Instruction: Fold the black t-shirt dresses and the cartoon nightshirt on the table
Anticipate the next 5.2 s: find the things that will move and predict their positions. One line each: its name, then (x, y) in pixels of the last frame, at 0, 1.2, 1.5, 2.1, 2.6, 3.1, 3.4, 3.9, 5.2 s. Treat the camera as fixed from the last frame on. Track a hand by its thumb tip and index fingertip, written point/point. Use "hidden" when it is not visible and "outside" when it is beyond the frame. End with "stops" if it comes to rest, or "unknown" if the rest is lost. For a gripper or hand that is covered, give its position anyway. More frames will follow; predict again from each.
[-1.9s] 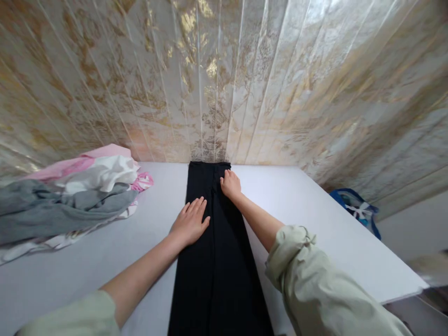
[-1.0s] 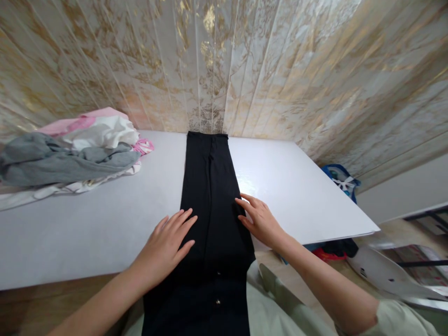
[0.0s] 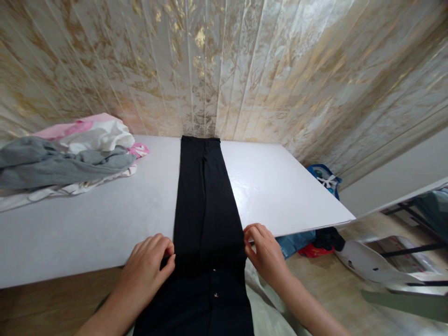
left hand: (169, 255)/(169, 259) (170, 255)/(168, 259) (187, 249)/(189, 240) (218, 248)/(225, 249) (226, 246)/(231, 244) (224, 251)/(229, 250) (223, 252)/(229, 250) (222, 255)/(230, 252) (217, 224)/(217, 215)
right hand: (251, 242)/(245, 242) (254, 238)/(247, 238) (252, 244)/(244, 225) (242, 255)/(232, 228) (242, 248)/(231, 230) (254, 249)/(240, 228) (251, 247)/(239, 231) (250, 255)/(238, 246) (235, 191)/(233, 181)

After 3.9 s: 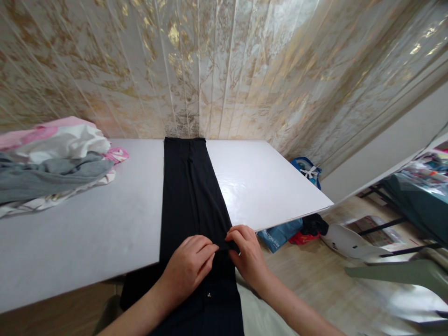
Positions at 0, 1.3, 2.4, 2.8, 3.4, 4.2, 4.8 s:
left hand: (211, 254)/(219, 251) (206, 225)/(205, 216) (184, 166)/(182, 157) (185, 167)/(181, 159) (188, 216)/(191, 220) (187, 237)/(202, 237) (149, 261)/(178, 241)
right hand: (239, 251)/(227, 243) (223, 190)/(220, 180) (188, 166)/(188, 156) (190, 168)/(190, 160) (208, 216)/(200, 217) (236, 213)/(220, 216) (229, 242)/(213, 237)

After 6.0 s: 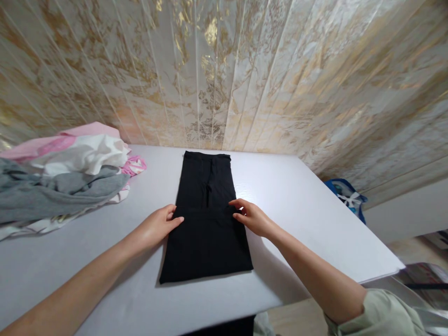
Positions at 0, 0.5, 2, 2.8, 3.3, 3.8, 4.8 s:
black t-shirt dress: (206, 213) (207, 213) (207, 215) (207, 217) (206, 217) (206, 219) (205, 198)
left hand: (191, 219)/(183, 219) (191, 239)/(193, 226) (212, 253)/(213, 221) (200, 230)/(205, 216) (196, 196)/(206, 192) (200, 185)/(199, 174) unknown
right hand: (236, 215)/(229, 205) (235, 226)/(232, 201) (217, 248)/(215, 218) (218, 238)/(212, 216) (216, 200)/(209, 191) (211, 190)/(214, 177) (210, 172)/(213, 162)

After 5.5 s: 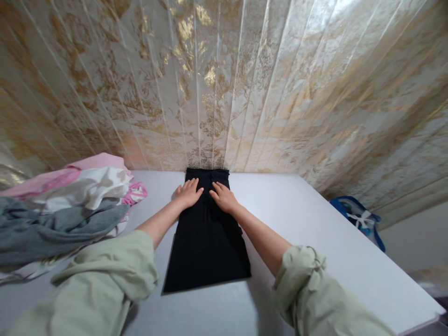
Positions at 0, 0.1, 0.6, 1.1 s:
left hand: (201, 189)/(199, 180) (200, 196)/(200, 188) (192, 237)/(190, 230) unknown
right hand: (211, 193)/(213, 184) (219, 202)/(216, 192) (230, 235)/(225, 227) outside

